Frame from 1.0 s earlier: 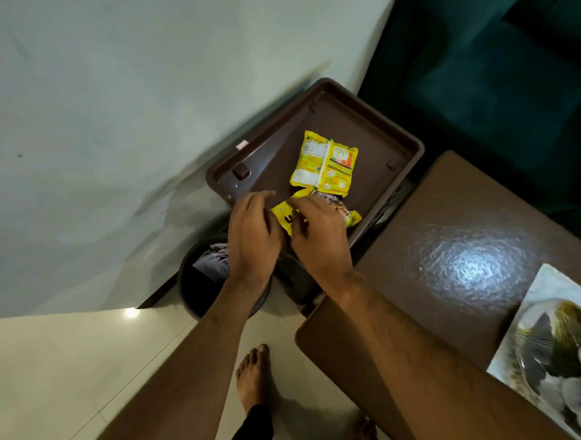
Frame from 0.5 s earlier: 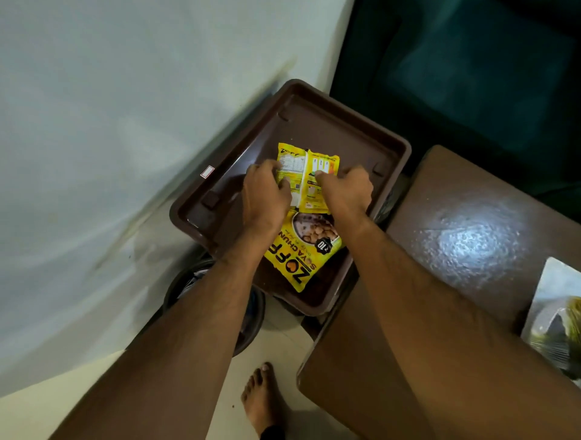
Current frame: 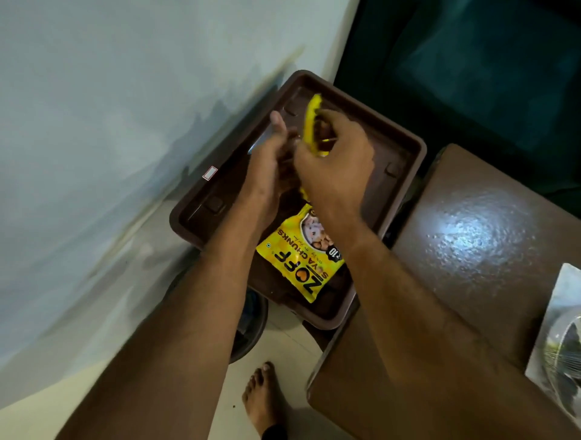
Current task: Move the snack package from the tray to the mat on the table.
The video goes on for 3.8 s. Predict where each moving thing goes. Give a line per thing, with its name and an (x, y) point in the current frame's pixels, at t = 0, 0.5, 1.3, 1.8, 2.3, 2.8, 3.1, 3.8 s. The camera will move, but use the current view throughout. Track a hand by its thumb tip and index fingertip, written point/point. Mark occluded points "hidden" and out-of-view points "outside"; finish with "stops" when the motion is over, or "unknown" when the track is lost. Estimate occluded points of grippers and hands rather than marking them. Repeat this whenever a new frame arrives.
yellow Zoff soya chunks packet: (311, 141) (294, 170) (292, 174) (290, 176) (290, 181) stops
yellow Zoff soya chunks packet: (305, 250) (305, 250) (305, 250) (311, 257) (343, 210) (354, 203) (349, 211) (354, 202)
left hand: (279, 116)/(310, 135) (283, 141)/(290, 150) (293, 175)/(277, 165) (275, 175)/(259, 167) (322, 206)/(318, 200) (338, 181)/(327, 176) (349, 185)/(341, 180) (353, 195)/(325, 185)
right hand: (300, 140)/(310, 119) (315, 141)/(311, 156) (305, 161)/(315, 168) (307, 252)/(332, 214) (336, 221)/(352, 207) (348, 223)/(356, 200) (343, 214)/(348, 199) (353, 185)/(358, 181)

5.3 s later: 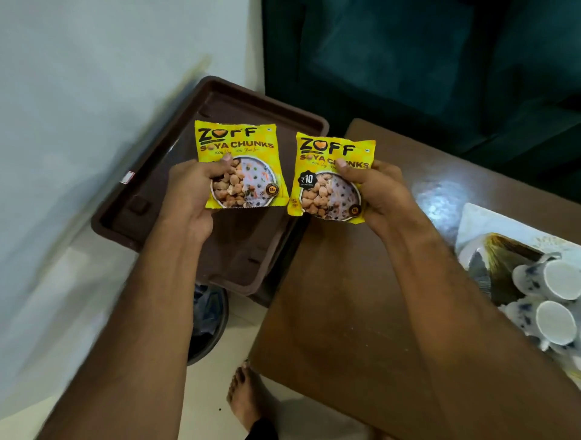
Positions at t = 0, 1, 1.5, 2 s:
yellow Zoff soya chunks packet: (241, 165) (537, 263) (502, 271) (507, 279)
yellow Zoff soya chunks packet: (331, 178) outside outside outside
left hand: (237, 163)/(237, 163) (515, 245)/(503, 243) (486, 253)/(480, 252) (488, 260)/(487, 260)
right hand: (333, 167)/(334, 166) outside outside outside

